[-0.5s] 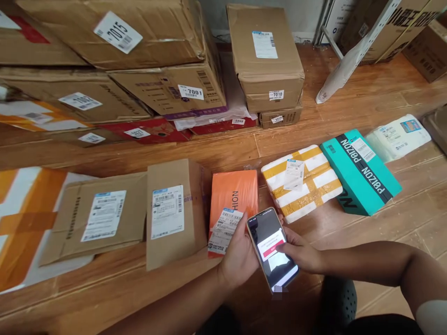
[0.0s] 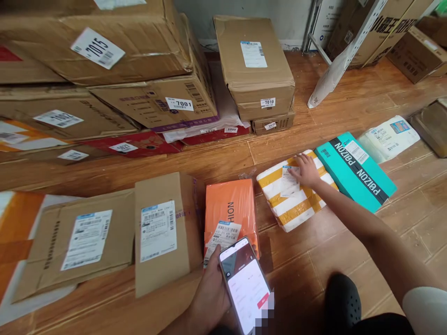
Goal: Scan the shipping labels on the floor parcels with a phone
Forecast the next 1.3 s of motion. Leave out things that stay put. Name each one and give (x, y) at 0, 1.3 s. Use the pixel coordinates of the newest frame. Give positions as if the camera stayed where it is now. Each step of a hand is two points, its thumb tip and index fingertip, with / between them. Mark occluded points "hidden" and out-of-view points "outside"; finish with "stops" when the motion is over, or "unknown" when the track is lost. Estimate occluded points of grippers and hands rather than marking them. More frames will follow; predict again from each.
left hand: (230, 245)/(247, 244) (239, 252)/(250, 253)
right hand: (285, 172)/(288, 165) (288, 181)/(293, 157)

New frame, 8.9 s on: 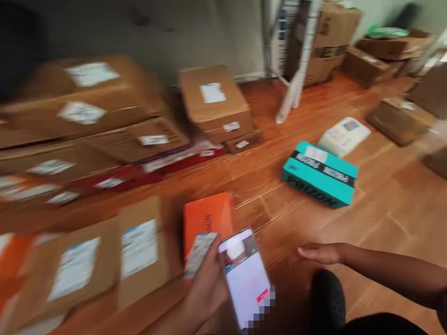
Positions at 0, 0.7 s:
smartphone: (246, 277) (178, 316)
left hand: (223, 242)/(238, 247) (147, 272)/(172, 267)
right hand: (292, 249)/(288, 271) outside/(185, 312)

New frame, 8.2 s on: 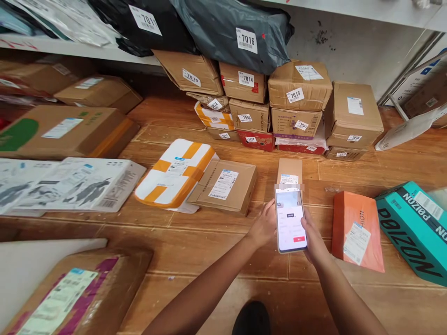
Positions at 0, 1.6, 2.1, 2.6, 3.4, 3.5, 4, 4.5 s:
smartphone: (291, 219) (299, 221) (305, 225) (301, 237) (279, 257) (282, 261) (287, 258) (288, 259)
narrow brown cardboard box: (289, 177) hidden hidden (334, 231) stops
flat brown cardboard box: (223, 185) (223, 185) (223, 185) (223, 186) (281, 214) (288, 217) (286, 224) (286, 224)
right hand: (298, 218)/(292, 206) (302, 245)/(301, 206) (307, 250)/(307, 208) (312, 263)/(304, 223) (279, 277)/(282, 240) (281, 280)/(286, 243) (286, 276)/(292, 240) (289, 279)/(291, 241)

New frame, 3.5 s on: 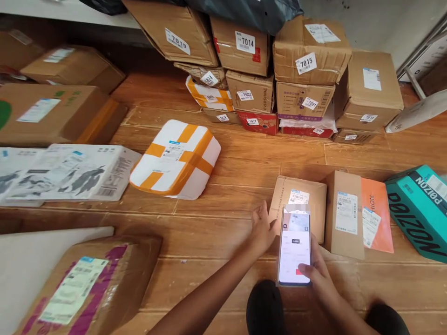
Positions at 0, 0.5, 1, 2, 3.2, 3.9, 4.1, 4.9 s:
smartphone: (295, 247) (301, 244) (302, 245) (299, 248) (254, 239) (237, 228) stops
flat brown cardboard box: (299, 203) (295, 212) stops
white foam box with orange tape cross: (175, 159) (175, 159) (175, 159) hidden (248, 186) (247, 182) hidden hidden
left hand: (276, 220)/(263, 201) (266, 225)/(257, 213) (269, 225)/(260, 214) unknown
right hand: (296, 265)/(297, 229) (302, 261)/(303, 225) (305, 265)/(303, 227) (307, 271)/(303, 232) (257, 251)/(258, 220) (228, 256)/(244, 208) (226, 260)/(244, 208) (226, 264)/(248, 209)

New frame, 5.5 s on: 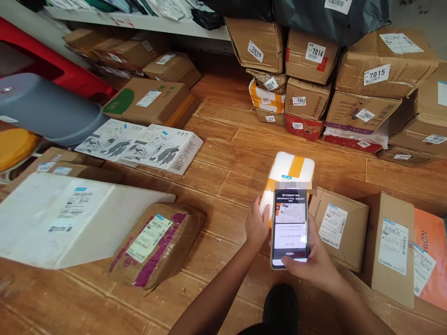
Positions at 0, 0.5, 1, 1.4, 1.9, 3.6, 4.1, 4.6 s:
smartphone: (290, 228) (295, 231) (295, 233) (295, 236) (294, 237) (302, 235) (329, 236) (383, 242)
left hand: (269, 208)/(260, 196) (266, 207)/(262, 196) (266, 206)/(262, 196) (265, 205)/(262, 197) (261, 205)/(263, 197) (276, 217)/(288, 216) (277, 217)/(285, 216) (287, 228)/(271, 211)
right hand: (280, 260)/(293, 210) (298, 234)/(295, 217) (292, 249)/(297, 216) (287, 264)/(297, 218) (285, 267)/(298, 218) (302, 250)/(306, 215) (335, 264)/(333, 218) (387, 273)/(387, 225)

